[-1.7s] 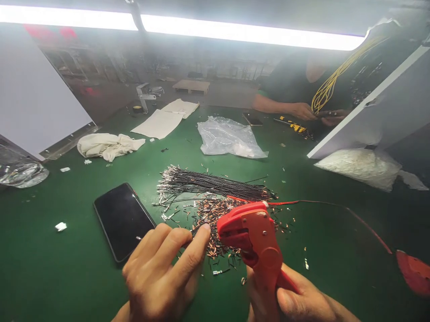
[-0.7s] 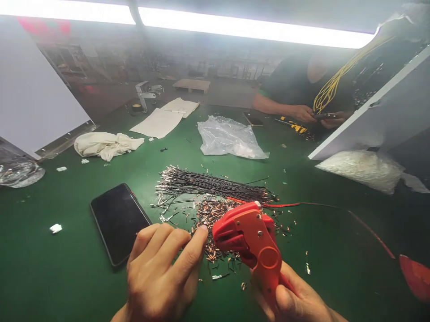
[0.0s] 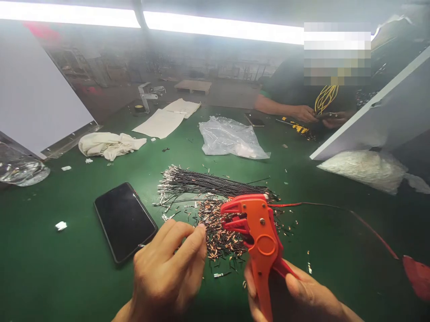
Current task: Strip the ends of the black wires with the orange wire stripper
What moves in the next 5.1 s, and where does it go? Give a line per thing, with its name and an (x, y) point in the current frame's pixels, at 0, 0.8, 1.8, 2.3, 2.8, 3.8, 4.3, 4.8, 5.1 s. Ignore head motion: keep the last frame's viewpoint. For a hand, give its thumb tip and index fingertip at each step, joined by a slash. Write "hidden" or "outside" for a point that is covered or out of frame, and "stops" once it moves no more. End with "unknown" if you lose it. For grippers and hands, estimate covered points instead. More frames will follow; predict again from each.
orange wire stripper: (262, 238) (261, 243) (264, 242) (266, 244) (277, 230) (281, 244) (274, 225) (276, 218) (265, 230)
black wire with metal terminal: (183, 240) (185, 242) (188, 244) (187, 243) (187, 243) (249, 272) (219, 265) (215, 257) (226, 259)
left hand: (197, 234)/(206, 231) (194, 235)/(202, 231) (194, 236)/(204, 232) (196, 234)/(203, 230) (197, 232)/(203, 228) (239, 275)/(243, 279) (231, 268)/(234, 273) (218, 262)/(228, 250) (226, 269)/(235, 261)
right hand: (283, 277)/(249, 293) (289, 286)/(250, 299) (290, 272)/(267, 299) (287, 280)/(269, 314) (296, 272)/(256, 276) (263, 270)/(256, 258) (268, 245)/(261, 234) (264, 240)/(259, 233) (256, 258)/(250, 258)

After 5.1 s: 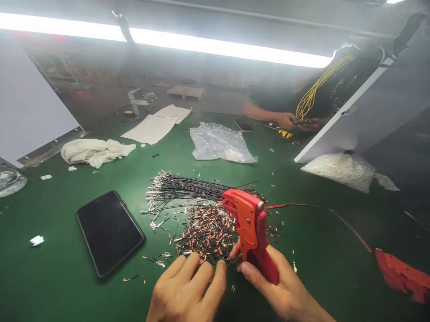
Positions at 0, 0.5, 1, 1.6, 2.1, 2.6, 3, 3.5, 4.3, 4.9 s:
orange wire stripper: (251, 233) (250, 231) (250, 228) (236, 248) (241, 236) (236, 240) (238, 251) (240, 255) (245, 259) (241, 251)
black wire with metal terminal: (214, 265) (213, 265) (204, 256) (198, 265) (218, 293) (212, 273) (207, 258) (206, 259) (215, 263) (210, 260)
left hand: (213, 274)/(222, 265) (215, 277)/(220, 277) (198, 258)/(207, 255) (197, 260)/(204, 255) (244, 310)/(249, 304) unknown
right hand: (242, 261)/(237, 261) (240, 265)/(235, 261) (246, 272)/(234, 254) outside/(214, 284) (258, 312)/(221, 253) outside/(220, 270) outside/(226, 309) outside/(236, 320) (271, 297)/outside (258, 249)/(248, 311)

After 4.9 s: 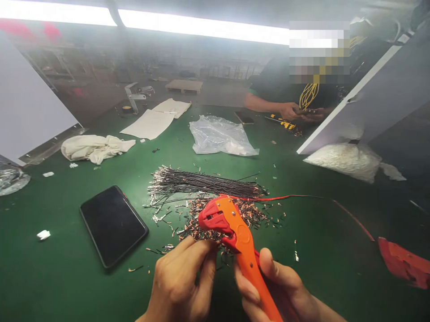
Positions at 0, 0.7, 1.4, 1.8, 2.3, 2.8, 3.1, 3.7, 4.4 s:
orange wire stripper: (242, 241) (242, 245) (244, 252) (238, 255) (242, 245) (243, 243) (242, 245) (237, 250) (236, 245)
black wire with metal terminal: (212, 250) (205, 252) (205, 266) (188, 256) (208, 267) (227, 286) (210, 267) (199, 256) (184, 258)
left hand: (207, 255)/(220, 248) (202, 251)/(215, 246) (221, 260)/(220, 239) (212, 240)/(216, 254) (205, 259)/(219, 232) (205, 262)/(217, 264) (201, 254)/(208, 250) (202, 259)/(209, 260) (195, 260)/(198, 250)
right hand: (260, 239)/(250, 297) (262, 249)/(234, 299) outside/(224, 307) outside/(219, 302) (273, 312)/(223, 299) (272, 294)/(228, 295) (274, 297)/(238, 295) (272, 309)/(227, 293) (264, 295)/(221, 291)

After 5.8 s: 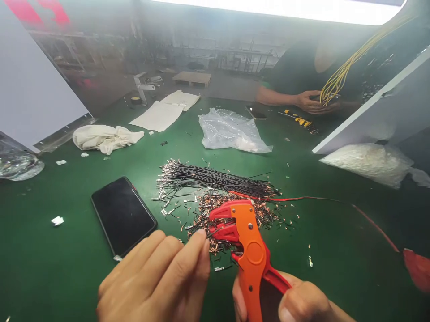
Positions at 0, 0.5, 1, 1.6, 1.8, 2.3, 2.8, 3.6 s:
orange wire stripper: (253, 249) (263, 251) (261, 255) (262, 253) (261, 252) (262, 245) stops
black wire with metal terminal: (187, 242) (195, 240) (192, 232) (194, 234) (192, 230) (190, 229) (191, 240) (178, 228)
left hand: (197, 247)/(203, 236) (194, 240)/(208, 235) (187, 243)/(206, 233) (182, 249)/(206, 237) (184, 240)/(206, 230) (193, 233)/(205, 227) (200, 237)/(211, 237) (193, 233)/(205, 230)
right hand: outside/(241, 315) outside/(253, 313) outside/(237, 310) (245, 304)/(228, 294) (256, 315)/(239, 309) (271, 305)/(258, 307) (278, 313)/(253, 315) (276, 306)/(258, 317)

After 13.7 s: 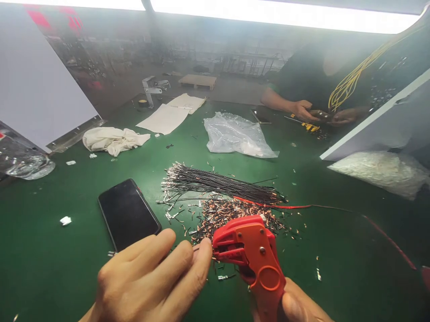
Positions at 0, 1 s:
orange wire stripper: (263, 265) (257, 239)
black wire with metal terminal: (192, 250) (192, 242)
left hand: (189, 266)/(206, 247) (196, 242)/(203, 243)
right hand: (284, 297)/outside (270, 257)/(269, 235)

